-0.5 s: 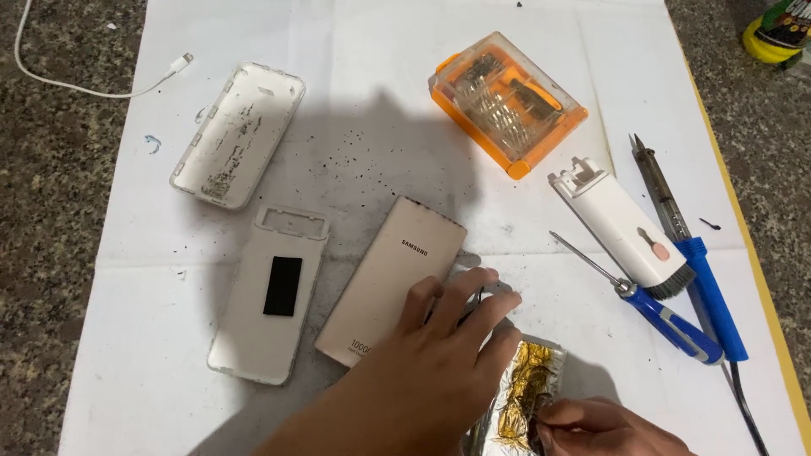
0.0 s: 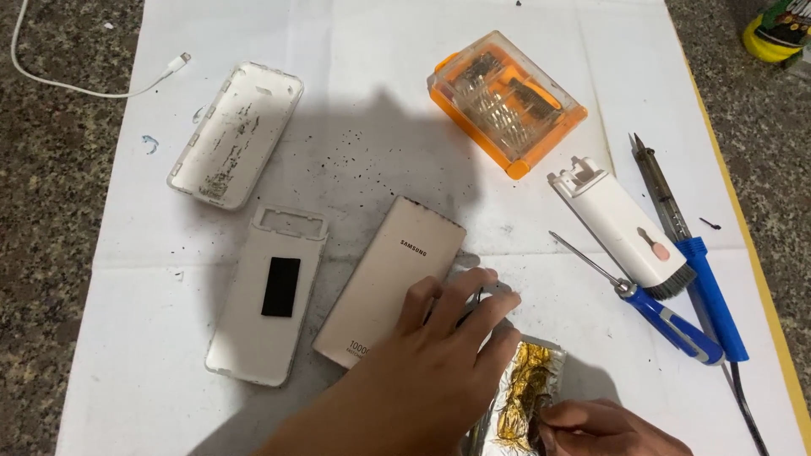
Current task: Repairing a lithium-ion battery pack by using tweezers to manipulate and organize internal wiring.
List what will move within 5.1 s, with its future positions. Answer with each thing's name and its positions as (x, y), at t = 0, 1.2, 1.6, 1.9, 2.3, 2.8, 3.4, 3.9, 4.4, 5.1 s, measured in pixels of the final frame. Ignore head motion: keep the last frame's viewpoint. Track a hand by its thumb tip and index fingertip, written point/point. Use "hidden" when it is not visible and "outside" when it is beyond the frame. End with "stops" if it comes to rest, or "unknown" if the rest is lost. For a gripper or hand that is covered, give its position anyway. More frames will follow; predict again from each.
right hand: (529, 447)/(533, 439) (529, 426)/(545, 443) (530, 433)/(532, 441) outside/(531, 444) outside/(521, 432) (531, 449)/(525, 429) (552, 452)/(543, 429) outside/(559, 431) (532, 437)/(555, 431) (527, 451)/(520, 430)

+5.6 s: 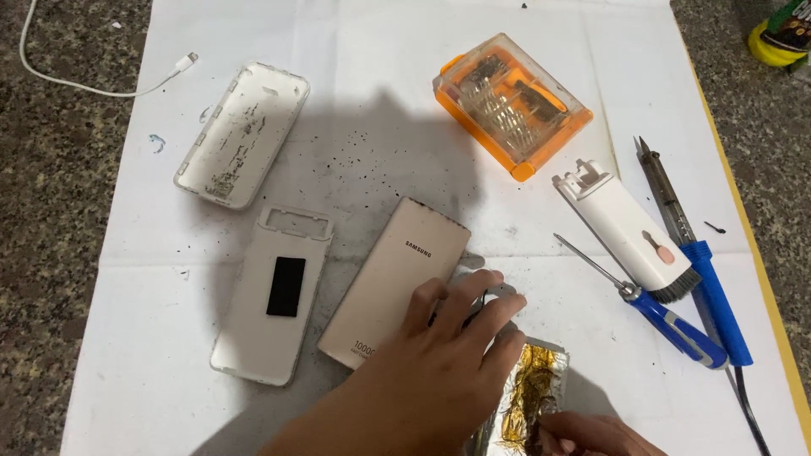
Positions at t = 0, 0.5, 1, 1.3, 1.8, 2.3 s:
metal tweezers: hidden (613, 420) (626, 421) (631, 425) (635, 430) (630, 433)
short black forked wire: hidden (477, 310) (491, 334) (532, 373) (557, 401) (560, 405)
left hand: (483, 357)/(497, 345) (498, 387)/(483, 293) (485, 337)/(472, 340) (522, 383)/(519, 383) (542, 403)/(539, 407) (539, 403)/(542, 412)
right hand: (537, 445)/(528, 424) (600, 424)/(647, 431) (595, 427)/(616, 419) (606, 436)/(628, 426) (610, 444)/(635, 437) (610, 447)/(638, 443)

